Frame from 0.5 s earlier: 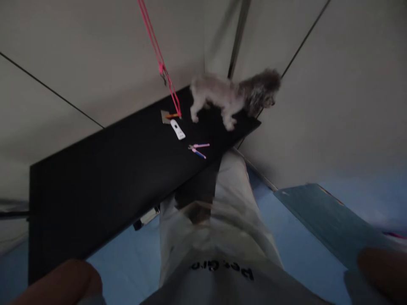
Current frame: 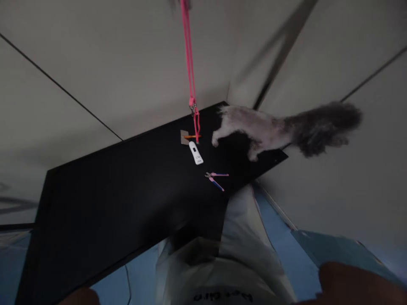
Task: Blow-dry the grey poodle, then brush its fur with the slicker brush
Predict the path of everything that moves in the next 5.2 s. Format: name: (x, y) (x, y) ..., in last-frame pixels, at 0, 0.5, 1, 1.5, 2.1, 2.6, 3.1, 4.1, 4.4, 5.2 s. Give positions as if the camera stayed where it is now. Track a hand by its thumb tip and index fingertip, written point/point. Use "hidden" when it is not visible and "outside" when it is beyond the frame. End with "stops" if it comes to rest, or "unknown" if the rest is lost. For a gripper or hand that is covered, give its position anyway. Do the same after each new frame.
white electric clipper: (196, 152) (191, 149) (123, 168) (103, 174) (105, 180) stops
slicker brush with orange handle: (188, 137) (188, 137) (185, 141) (200, 185) (251, 115) (225, 122) (207, 147) (221, 217) (218, 221) (182, 217)
pink and purple nail clippers: (216, 179) (216, 179) (216, 179) (197, 171) (186, 163) (186, 163) (166, 168) (159, 167) stops
grey poodle: (273, 130) (273, 130) (273, 130) (273, 130) (273, 130) (273, 130) (217, 129) (186, 190) (184, 192) (176, 196)

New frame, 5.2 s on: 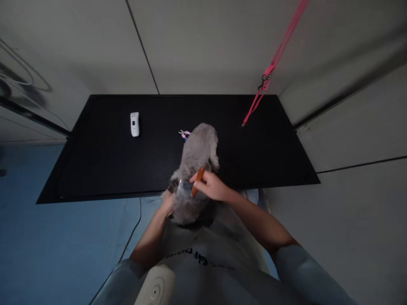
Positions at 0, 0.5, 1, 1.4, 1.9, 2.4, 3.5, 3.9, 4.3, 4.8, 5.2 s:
slicker brush with orange handle: (192, 186) (192, 189) (205, 164) (193, 177) (220, 136) (204, 136) (205, 176) (229, 170) (228, 183) (240, 169) (224, 176)
grey poodle: (196, 165) (197, 163) (197, 162) (206, 148) (220, 142) (220, 137) (213, 142) (224, 153) (238, 150) (234, 159) (227, 159)
right hand: (201, 173)/(198, 171) (201, 175)/(198, 174) (204, 168)/(202, 166) (200, 162)/(200, 161) (224, 134)/(221, 137) (209, 122)/(211, 126) (209, 159)/(209, 158) (233, 167)/(233, 165) (237, 173)/(236, 172) (240, 169)/(238, 167) (230, 168)/(229, 166)

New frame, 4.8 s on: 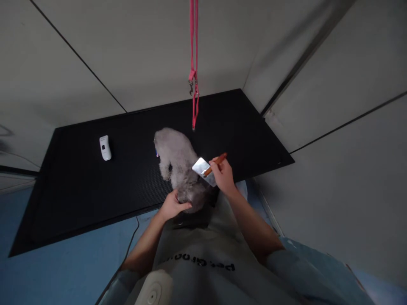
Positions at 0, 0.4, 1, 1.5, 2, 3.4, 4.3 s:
slicker brush with orange handle: (207, 169) (191, 180) (194, 163) (202, 167) (199, 187) (194, 168) (197, 177)
grey poodle: (181, 165) (179, 165) (186, 160) (191, 154) hidden (180, 162) (186, 157)
left hand: (192, 204)/(188, 192) (195, 204)/(187, 193) (198, 203)/(196, 188) (199, 201)/(202, 189) unknown
right hand: (206, 170)/(205, 168) (195, 171)/(195, 169) (191, 153)/(194, 154) (200, 155)/(204, 156) (200, 173)/(204, 174) (196, 166)/(197, 165) (201, 176)/(200, 175)

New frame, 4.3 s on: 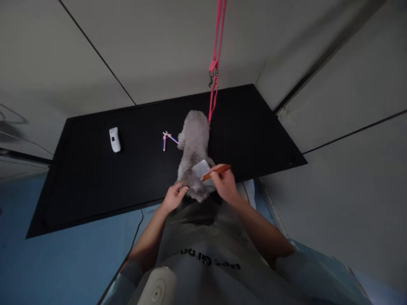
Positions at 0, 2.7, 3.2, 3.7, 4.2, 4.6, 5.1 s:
slicker brush with orange handle: (207, 174) hidden (209, 162) (198, 169) (197, 176) (209, 166) (202, 171)
left hand: (187, 188)/(188, 188) (192, 171)/(187, 177) (191, 168)/(187, 172) (192, 163)/(190, 168) unknown

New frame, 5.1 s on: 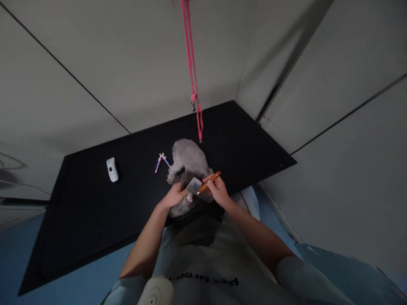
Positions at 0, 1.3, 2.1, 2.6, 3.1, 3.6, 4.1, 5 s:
slicker brush with orange handle: (200, 186) (205, 171) (214, 180) (205, 196) (211, 213) (216, 197) (216, 191) (204, 195)
left hand: (193, 188)/(192, 190) (192, 190)/(195, 188) (191, 198)/(193, 188) (186, 195)/(188, 190) (194, 191)/(200, 192) (191, 190)/(200, 189) (186, 195)/(195, 190) (184, 192)/(193, 189)
right hand: (214, 173)/(213, 173) (211, 169)/(210, 168) (219, 175)/(217, 175) (215, 189)/(216, 190) (218, 205)/(219, 207) (228, 191)/(228, 191) (221, 190)/(222, 188) (214, 190)/(213, 187)

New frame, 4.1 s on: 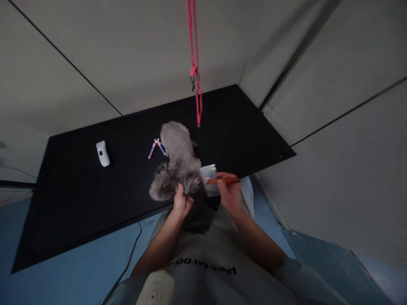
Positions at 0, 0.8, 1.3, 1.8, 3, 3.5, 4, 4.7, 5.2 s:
slicker brush with orange handle: (212, 180) (201, 184) (198, 182) (208, 181) hidden hidden (205, 176) (201, 179) (199, 181)
right hand: (218, 180)/(219, 177) (211, 179)/(210, 176) (207, 180)/(206, 175) (216, 177)/(216, 174) unknown

